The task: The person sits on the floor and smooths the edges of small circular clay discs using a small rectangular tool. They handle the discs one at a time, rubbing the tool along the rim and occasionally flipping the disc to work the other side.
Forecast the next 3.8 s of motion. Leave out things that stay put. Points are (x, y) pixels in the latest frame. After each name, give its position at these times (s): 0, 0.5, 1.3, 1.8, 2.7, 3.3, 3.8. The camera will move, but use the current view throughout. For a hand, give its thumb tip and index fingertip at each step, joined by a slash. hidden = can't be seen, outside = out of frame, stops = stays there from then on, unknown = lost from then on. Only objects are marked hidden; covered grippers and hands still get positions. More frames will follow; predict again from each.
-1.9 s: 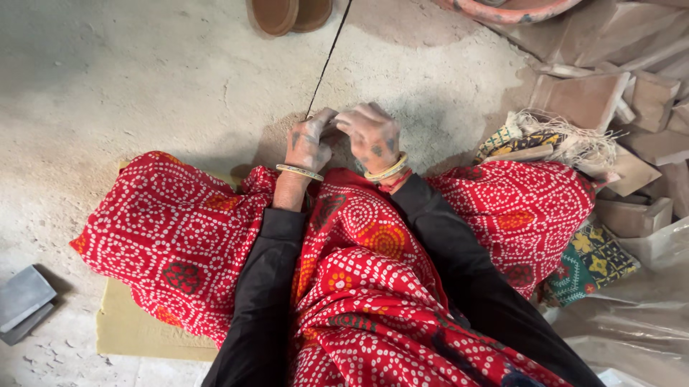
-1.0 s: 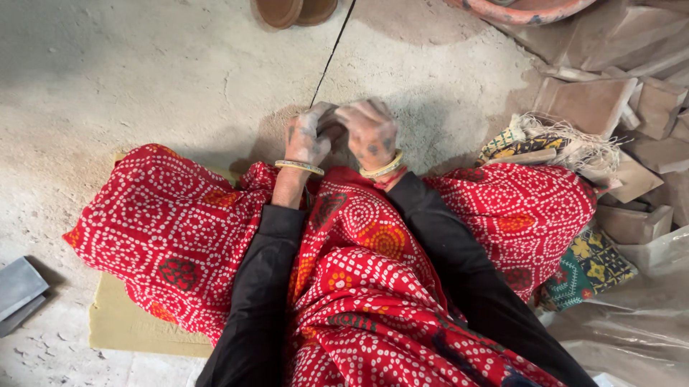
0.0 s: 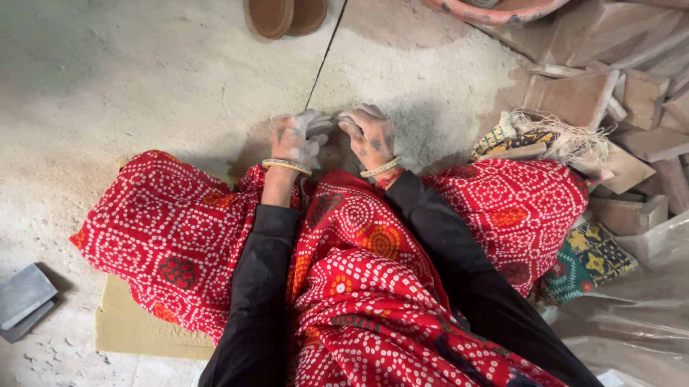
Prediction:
pale round clay disc: (322, 125) (328, 118) (331, 113) (329, 118) (336, 113) (331, 111) (330, 116)
small grey rectangular sanding tool: (341, 117) (351, 112) (356, 105) (358, 102) (361, 98) (340, 104) (336, 106)
left hand: (320, 135)/(317, 110) (334, 133)/(335, 112) (333, 130)/(329, 109) (328, 129)/(327, 107) (338, 125)/(329, 103) (332, 129)/(334, 105) (328, 129)/(335, 105)
right hand: (339, 119)/(342, 114) (348, 112)/(350, 107) (354, 107)/(358, 101) (342, 109)/(341, 106) (360, 103)/(363, 96) (351, 112)/(338, 98) (343, 109)/(334, 100)

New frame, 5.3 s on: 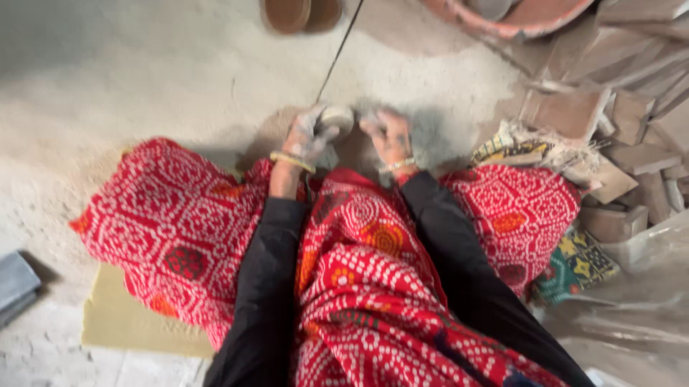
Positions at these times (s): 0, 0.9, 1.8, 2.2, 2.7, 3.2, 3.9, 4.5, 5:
pale round clay disc: (336, 120) (330, 124) (323, 126) (327, 128) (328, 120) (327, 122) (339, 116) (342, 119) (338, 110)
small grey rectangular sanding tool: (369, 118) hidden hidden (354, 124) (356, 119) (357, 115) (367, 108) (367, 111) (352, 101)
left hand: (339, 132)/(340, 110) (340, 129)/(335, 120) (329, 135)/(326, 121) (325, 134)/(320, 117) (335, 128)/(336, 107) (324, 137)/(314, 116) (338, 128)/(331, 105) (340, 129)/(339, 108) (338, 120)/(341, 99)
right hand: (361, 122)/(374, 121) (342, 117)/(336, 110) (329, 120)/(326, 115) (355, 122)/(355, 118) (339, 116)/(340, 110) (353, 119)/(358, 114) (360, 106)/(365, 103) (372, 116)/(367, 107) (353, 102)/(355, 95)

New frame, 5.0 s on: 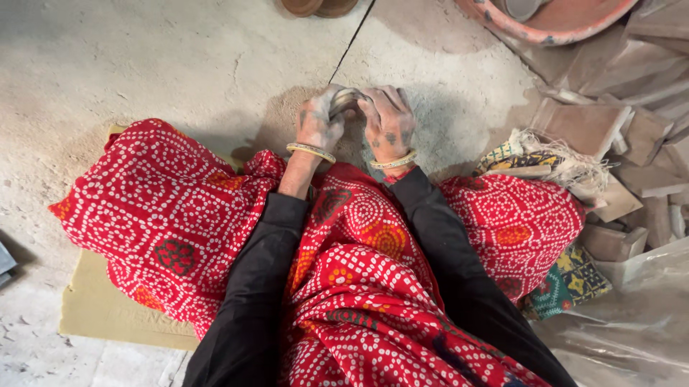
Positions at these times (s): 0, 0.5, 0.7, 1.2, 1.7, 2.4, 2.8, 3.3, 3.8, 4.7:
pale round clay disc: (344, 103) (350, 109) (352, 109) (341, 104) (338, 104) (330, 107) (329, 97) (337, 102) (339, 102) (324, 110)
small grey rectangular sanding tool: (362, 97) hidden hidden hidden (374, 112) (373, 110) (373, 108) (365, 102) (368, 104) (331, 109)
left hand: (344, 114)/(348, 92) (352, 118)/(354, 98) (354, 116)/(356, 100) (347, 109)/(351, 88) (344, 112)/(344, 94) (338, 111)/(336, 92) (324, 96)/(320, 86) (344, 112)/(348, 87) (341, 117)/(343, 93) (326, 96)/(336, 103)
right hand: (362, 98)/(365, 90) (364, 104)/(357, 95) (369, 105)/(365, 99) (362, 101)/(359, 94) (373, 116)/(374, 104) (351, 105)/(353, 99) (364, 112)/(374, 105) (359, 101)/(364, 96) (364, 102)/(368, 97) (340, 120)/(339, 116)

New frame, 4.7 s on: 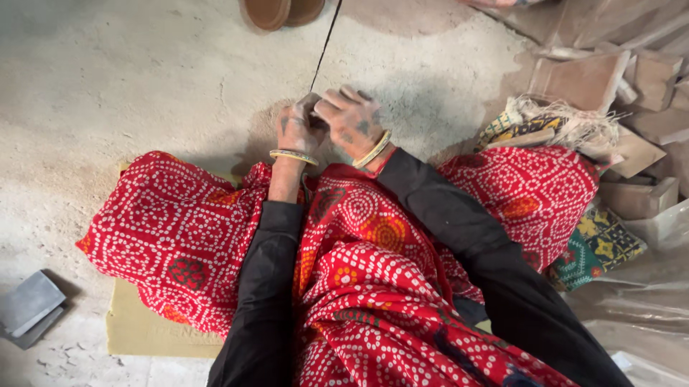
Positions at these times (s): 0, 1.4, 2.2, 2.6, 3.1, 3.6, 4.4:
pale round clay disc: (314, 112) (322, 117) (315, 128) (312, 133) (339, 122) (341, 133) (336, 143)
small grey rectangular sanding tool: (318, 110) (318, 102) hidden hidden (328, 72) (319, 93) (313, 120)
left hand: (314, 98)/(325, 103) (335, 112)/(337, 96) (347, 110)/(337, 90) (327, 130)/(331, 105) (353, 126)/(351, 81) (354, 144)/(359, 107) (344, 165)/(363, 133)
right hand: (328, 119)/(326, 115) (323, 122)/(319, 94) (295, 109)/(306, 96) (306, 106)/(310, 88) (317, 77)/(327, 72) (303, 97)/(323, 94) (306, 128)/(320, 116)

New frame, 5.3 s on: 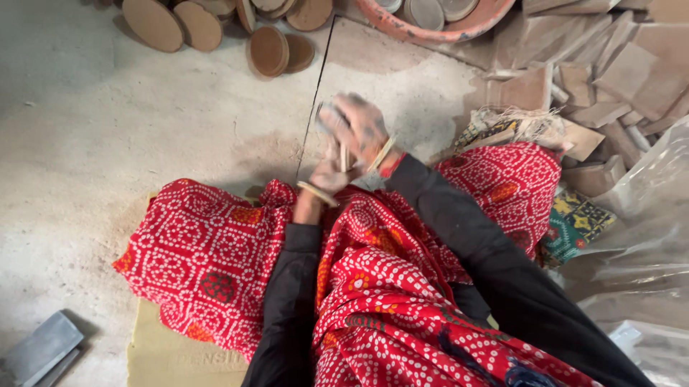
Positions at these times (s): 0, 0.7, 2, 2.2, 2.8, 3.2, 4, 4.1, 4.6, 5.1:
pale round clay disc: (344, 156) (341, 160) (350, 150) (345, 158) (341, 149) (347, 160) (333, 166) (335, 165) (321, 166) (395, 6)
small grey rectangular sanding tool: (328, 115) (326, 120) (339, 103) (329, 119) (327, 108) (337, 117) (319, 115) (327, 121) (356, 150) (366, 138)
left hand: (362, 172)/(352, 130) (364, 161)/(355, 130) (360, 160)/(350, 133) (355, 155)/(352, 131) (347, 168)/(345, 132) (367, 184)/(351, 137) (297, 139)/(337, 122) (301, 138)/(339, 126) (317, 154)/(331, 162) outside
right hand: (323, 117)/(333, 115) (323, 116)/(335, 119) (334, 91)/(336, 108) (331, 112)/(335, 109) (324, 101)/(336, 107) (334, 106)/(348, 112) (321, 116)/(326, 104) (326, 106)/(332, 103) (357, 128)/(358, 121) (363, 121)/(363, 116)

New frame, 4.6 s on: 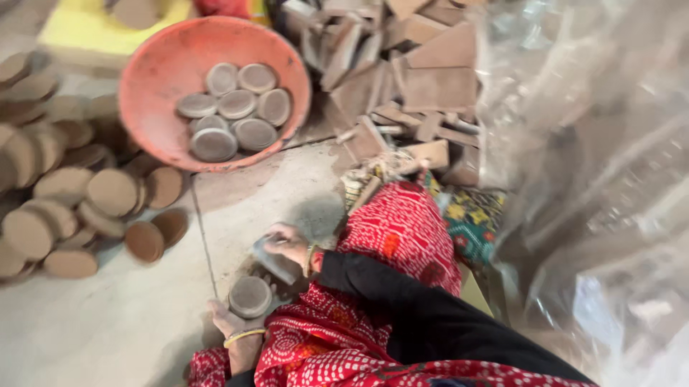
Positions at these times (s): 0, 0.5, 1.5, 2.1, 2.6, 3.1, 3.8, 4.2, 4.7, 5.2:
pale round clay disc: (250, 297) (224, 141) (240, 109) (240, 109) (240, 109) (240, 109) hidden hidden hidden hidden
small grey rectangular sanding tool: (273, 261) (274, 248) (275, 242) (269, 253) (260, 257) (246, 230) (225, 226) (224, 228) (217, 233) (218, 233)
small stack of brown clay discs: (144, 242) (144, 242) (142, 228) (184, 266) stops
left hand: (235, 293)/(259, 286) (189, 140)/(206, 128) (164, 224)/(126, 231) (245, 278)/(221, 272) (242, 265)/(237, 259) (192, 243)/(170, 240) outside outside outside outside
right hand: (262, 244)/(261, 236) (262, 236)/(262, 231) (270, 242)/(266, 229) (273, 256)/(265, 244) (266, 271)/(256, 260) (267, 231)/(262, 215) (242, 239)/(235, 220) (240, 241)/(233, 219) (227, 248)/(221, 222) (225, 245)/(219, 217)

